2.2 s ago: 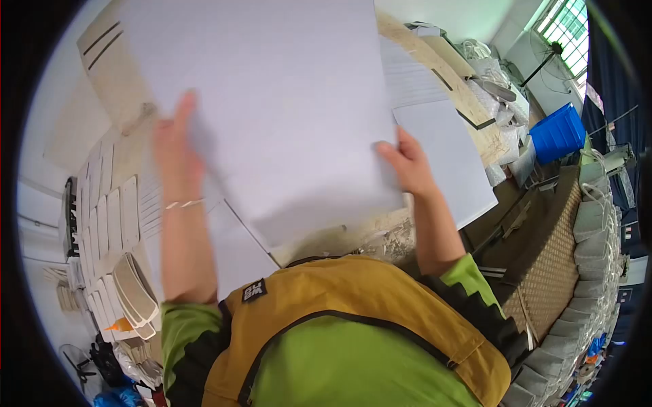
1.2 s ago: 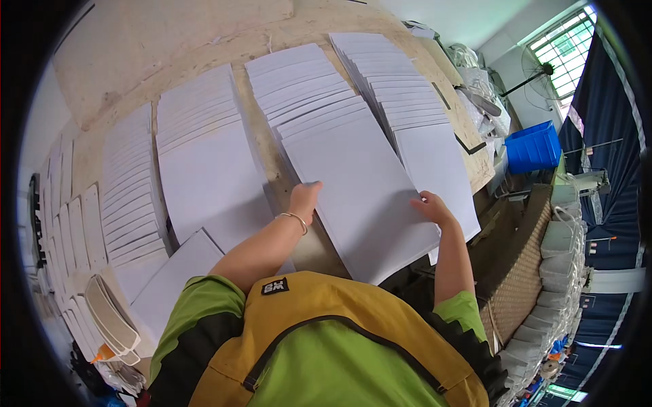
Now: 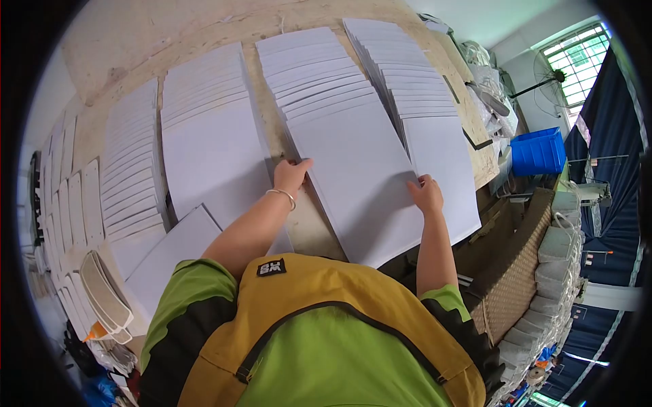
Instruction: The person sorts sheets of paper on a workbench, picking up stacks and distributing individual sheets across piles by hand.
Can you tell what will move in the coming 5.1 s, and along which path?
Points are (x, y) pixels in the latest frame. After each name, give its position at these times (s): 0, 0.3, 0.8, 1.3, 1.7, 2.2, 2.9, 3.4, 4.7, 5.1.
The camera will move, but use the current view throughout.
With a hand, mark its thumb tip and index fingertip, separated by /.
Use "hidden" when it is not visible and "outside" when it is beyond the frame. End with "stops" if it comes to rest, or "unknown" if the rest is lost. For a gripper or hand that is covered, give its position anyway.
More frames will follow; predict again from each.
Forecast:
bundle of white paper sheets: (354, 175) (356, 178) (352, 178) (352, 176) (355, 181) (354, 200) stops
bundle of white paper sheets: (171, 259) (171, 259) (171, 259) (171, 259) (171, 259) (191, 286) (168, 305) (151, 323) (178, 299) (180, 299)
left hand: (310, 163)/(302, 167) (316, 165)/(305, 164) (310, 162)/(304, 157) (310, 163)/(296, 159) (313, 184)/(296, 162) (210, 276)/(183, 261) (168, 273)/(141, 260) (115, 361)/(120, 371) (148, 261)/(137, 267) (155, 271)/(140, 263)
right hand: (410, 183)/(421, 181) (411, 184)/(422, 182) (403, 190)/(414, 188) (402, 191)/(410, 189) (397, 192)/(400, 177) (378, 189)/(387, 175) (208, 295)/(201, 288) (205, 273)/(180, 255) (223, 276)/(233, 272) (224, 277)/(232, 271)

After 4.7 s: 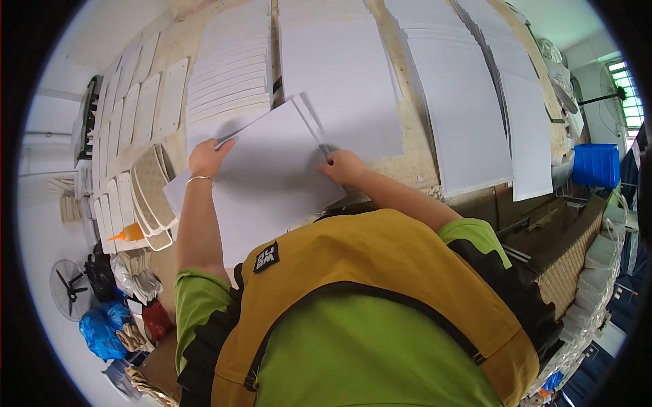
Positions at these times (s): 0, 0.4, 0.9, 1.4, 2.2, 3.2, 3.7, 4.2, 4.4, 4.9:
bundle of white paper sheets: (260, 183) (263, 183) (267, 183) (455, 3) (471, 128) (466, 103) stops
long fanned stack of white paper: (338, 71) (338, 71) (338, 71) (338, 71) (338, 71) (338, 71) (331, 60) (333, 57) (335, 50) (340, 40)
left hand: (234, 141)/(215, 150) (238, 154)/(222, 145) (235, 160)/(224, 155) outside (440, 120)/(437, 123) (398, 68)/(388, 59) (297, 39)/(279, 47) (295, 31)/(283, 39) (308, 18)/(298, 21) (319, 19)/(303, 9)
right hand: (320, 169)/(330, 170) (320, 170)/(329, 169) (320, 174)/(332, 171) (453, 83)/(444, 67) (503, 153)/(507, 150) (486, 123)/(495, 116) (368, 80)/(385, 54) stops

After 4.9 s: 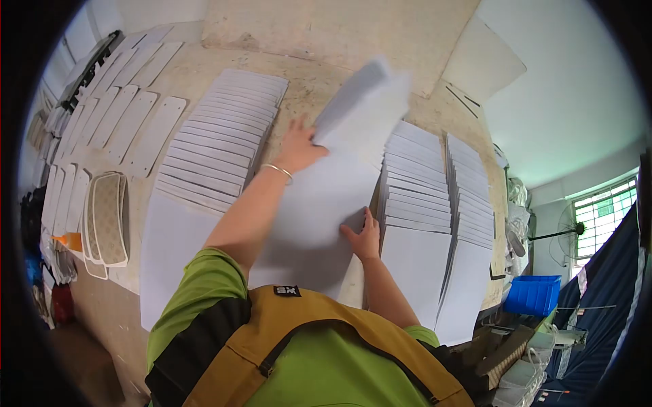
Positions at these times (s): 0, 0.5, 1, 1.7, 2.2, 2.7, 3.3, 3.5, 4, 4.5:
long fanned stack of white paper: (328, 183) (327, 183) (162, 205) (183, 310) (128, 273) stops
bundle of white paper sheets: hidden hidden hidden (225, 274) (211, 276) (220, 254) (233, 258) (228, 275) (74, 218) (443, 301)
left hand: (320, 151)/(311, 129) (324, 162)/(323, 144) (133, 283)/(122, 255) (179, 320)/(143, 314) (163, 236)/(145, 238) (180, 216)/(161, 222) (219, 247)/(205, 208) (201, 227)/(188, 196) unknown

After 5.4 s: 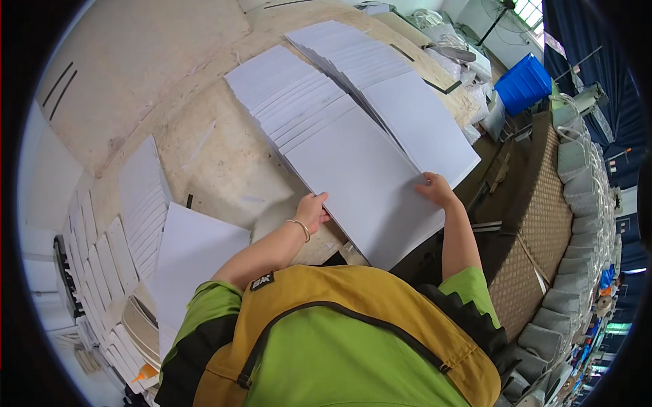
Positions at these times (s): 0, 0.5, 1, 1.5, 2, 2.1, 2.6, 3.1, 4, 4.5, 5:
long fanned stack of white paper: (194, 270) (194, 270) (194, 270) (194, 270) (183, 306) (183, 307) (191, 297) stops
bundle of white paper sheets: (362, 183) (364, 182) (362, 182) (355, 183) (326, 171) stops
bundle of white paper sheets: hidden hidden hidden hidden hidden hidden (167, 311) (182, 295) (194, 286) stops
left hand: (326, 192)/(328, 195) (323, 186)/(327, 197) (322, 184)/(327, 195) (320, 194)/(316, 202) (221, 295)/(196, 289) (224, 305)/(196, 299) (151, 331)/(148, 339) (146, 300)/(146, 312) (159, 284)/(156, 297) (163, 282)/(153, 287) (164, 283)/(156, 292)
right hand: (415, 188)/(421, 175) (414, 187)/(420, 176) (414, 186)/(422, 175) (415, 183)/(424, 173) (211, 229)/(211, 216) (200, 231)/(199, 218) (183, 257)/(183, 259) (208, 249)/(215, 245) (211, 247)/(222, 244) stops

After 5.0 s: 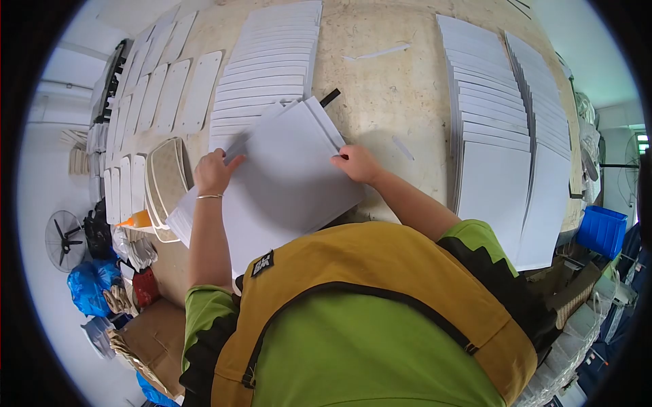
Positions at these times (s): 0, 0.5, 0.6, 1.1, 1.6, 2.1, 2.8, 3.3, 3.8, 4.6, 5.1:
bundle of white paper sheets: (282, 180) (285, 179) (286, 179) (279, 199) (199, 221) (252, 201) (273, 187) (277, 188) (268, 199) (266, 176) (193, 202)
left hand: (242, 157)/(222, 158) (251, 156)/(230, 140) (269, 167)/(248, 140) (265, 162)/(233, 138) (119, 240)/(107, 238) (244, 156)/(222, 153) (260, 148)/(235, 151) (262, 154)/(240, 144) (247, 166)/(229, 156) (227, 142)/(209, 143) (119, 199)/(109, 200)
right hand: (333, 160)/(346, 163) (336, 162)/(347, 161) (338, 160)/(348, 154) (331, 187)/(324, 170) (300, 189)/(286, 173) (321, 164)/(319, 168) (331, 162)/(335, 162) (339, 157)/(345, 154) (323, 172)/(315, 170) (330, 168)/(323, 173) (314, 172)/(309, 178)

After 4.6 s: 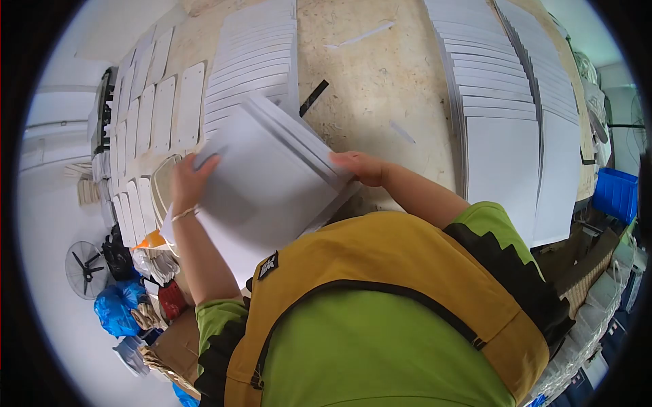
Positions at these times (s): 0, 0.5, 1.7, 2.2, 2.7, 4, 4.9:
bundle of white paper sheets: (263, 183) (196, 221) (266, 191) (268, 190) (265, 199) (260, 46) (371, 54)
left hand: (218, 157)/(202, 160) (125, 232)/(116, 234) (241, 161)/(219, 169) (244, 169)/(223, 159) (237, 172)/(218, 163) (115, 109)/(120, 96) (325, 50)/(314, 49)
right hand: (326, 165)/(322, 170) (311, 171)/(308, 177) (325, 175)/(337, 174) (329, 172)/(337, 156) (321, 186)/(315, 171) (406, 140)/(393, 98) (420, 85)/(430, 70)

